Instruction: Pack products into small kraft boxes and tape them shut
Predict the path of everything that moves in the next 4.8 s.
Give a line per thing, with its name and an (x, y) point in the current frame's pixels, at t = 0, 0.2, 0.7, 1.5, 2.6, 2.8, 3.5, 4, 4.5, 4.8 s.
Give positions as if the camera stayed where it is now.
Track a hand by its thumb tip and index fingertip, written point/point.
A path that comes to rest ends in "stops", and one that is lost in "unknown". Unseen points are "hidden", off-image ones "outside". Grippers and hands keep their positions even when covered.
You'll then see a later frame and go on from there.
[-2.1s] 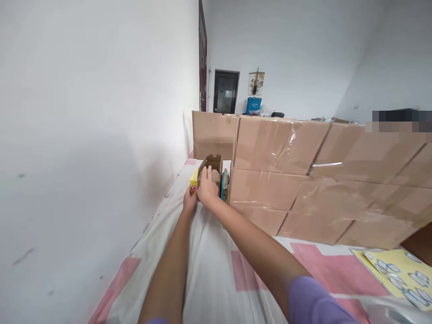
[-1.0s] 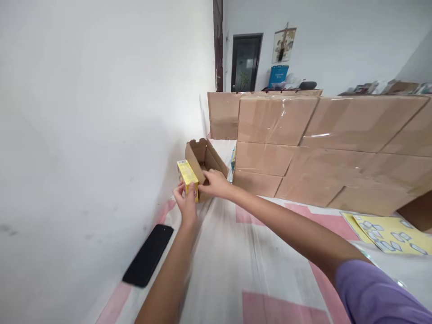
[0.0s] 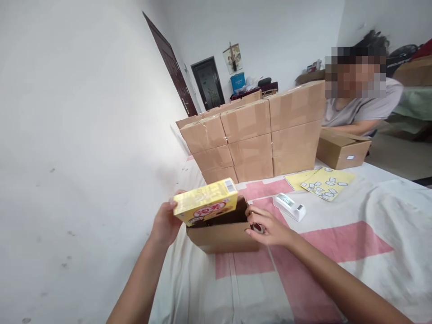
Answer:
kraft cardboard box: (223, 230) (223, 230) (217, 232) (218, 244) (227, 219) (227, 219) (229, 221) stops
yellow snack box: (206, 202) (224, 214) (232, 231) (220, 228) (226, 213) (226, 213) hidden hidden hidden hidden
left hand: (174, 200)/(191, 196) (206, 204)/(210, 209) (218, 236)/(226, 226) (203, 241)/(208, 234) (203, 237)/(197, 218) (206, 230)/(201, 215) (205, 223)/(203, 212) (221, 224)/(223, 216) (239, 228)/(228, 212) (242, 230)/(229, 213)
right hand: (248, 230)/(253, 230) (249, 232)/(256, 231) (250, 237)/(258, 233) (252, 246)/(256, 238) (251, 226)/(256, 201) (252, 221)/(250, 203) (252, 217)/(247, 212) (259, 214)/(255, 200) (297, 202)/(298, 209) (289, 206)/(294, 208)

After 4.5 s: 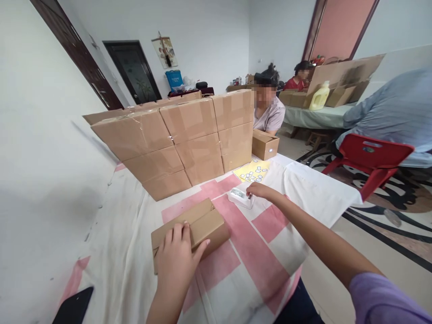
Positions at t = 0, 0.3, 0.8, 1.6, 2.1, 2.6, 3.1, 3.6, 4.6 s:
strip of clear tape: hidden hidden hidden hidden hidden hidden (249, 197) (237, 196) (183, 223)
left hand: (203, 237)/(186, 223) (207, 238)/(189, 225) (206, 237)/(187, 226) (207, 237)/(186, 226) (208, 236)/(186, 226) (210, 235)/(186, 225) (210, 236)/(185, 226) (207, 236)/(190, 220) (185, 228)/(188, 234)
right hand: (246, 192)/(248, 197) (241, 196)/(245, 197) (241, 192)/(246, 196) (243, 192)/(248, 195) (248, 196)/(252, 199) (250, 200)/(258, 202) (251, 199)/(261, 203) (238, 199)/(247, 206) (182, 213)/(194, 222)

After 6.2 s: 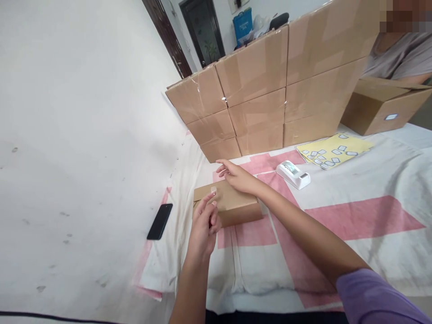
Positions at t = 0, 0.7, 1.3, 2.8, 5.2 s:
strip of clear tape: (214, 192) (221, 196) (216, 189) (222, 197) (241, 202)
left hand: (219, 202)/(216, 194) (216, 210)/(223, 205) (209, 194)/(215, 189) (213, 208)/(225, 204) unknown
right hand: (226, 176)/(215, 163) (222, 181)/(213, 170) (224, 176)/(215, 166) (224, 188)/(212, 180) (369, 157)/(355, 151)

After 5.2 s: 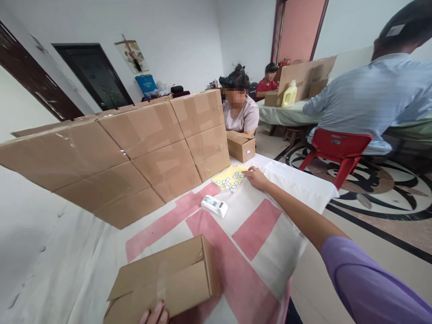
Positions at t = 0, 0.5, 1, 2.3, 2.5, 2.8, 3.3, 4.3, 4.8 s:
kraft cardboard box: hidden hidden (162, 286) (176, 275) (174, 273) (172, 273) (171, 274) (179, 271) (162, 291)
small blue-edged label sticker: hidden hidden (240, 171) (222, 256) (220, 255) (216, 254) (212, 252) (216, 262) hidden
right hand: (248, 176)/(242, 173) (245, 178)/(242, 180) (243, 177)/(242, 179) (216, 264)/(217, 266) (218, 264)/(219, 267) (216, 262)/(217, 264) (211, 262)/(214, 262) (211, 268)/(197, 245) outside/(197, 245)

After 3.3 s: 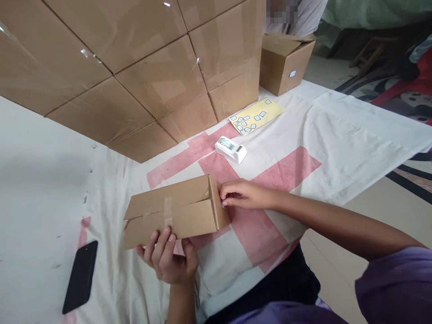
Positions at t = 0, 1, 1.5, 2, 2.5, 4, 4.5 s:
kraft cardboard box: (175, 212) (176, 215) (174, 214) (352, 112) (317, 72) hidden hidden
shallow kraft cardboard box: hidden hidden hidden hidden hidden (92, 108) (81, 125)
blue and white snack bag: hidden hidden hidden hidden hidden (106, 146) (83, 172)
small blue-edged label sticker: (222, 202) (222, 213) hidden hidden hidden hidden hidden
left hand: (184, 238)/(176, 238) (183, 242)/(170, 244) (185, 237)/(173, 237) (183, 235)/(175, 239) (99, 256)/(107, 249) (106, 151)/(107, 152) unknown
right hand: (223, 205)/(226, 205) (222, 210)/(207, 188) (221, 253)/(207, 189) (348, 154)/outside (285, 99)/(344, 54) (84, 120)/(91, 115) (77, 140)/(72, 131)

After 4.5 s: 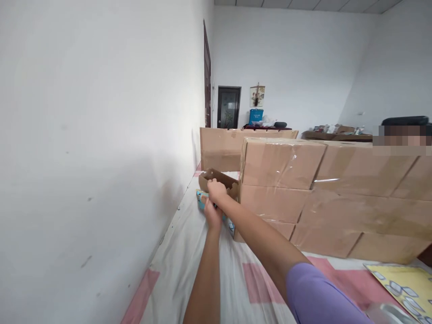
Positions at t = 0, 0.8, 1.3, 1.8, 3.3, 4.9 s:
shallow kraft cardboard box: (220, 184) outside outside outside outside outside
blue and white snack bag: (229, 243) hidden hidden outside hidden hidden
right hand: (209, 192)/(210, 184) outside outside outside outside outside

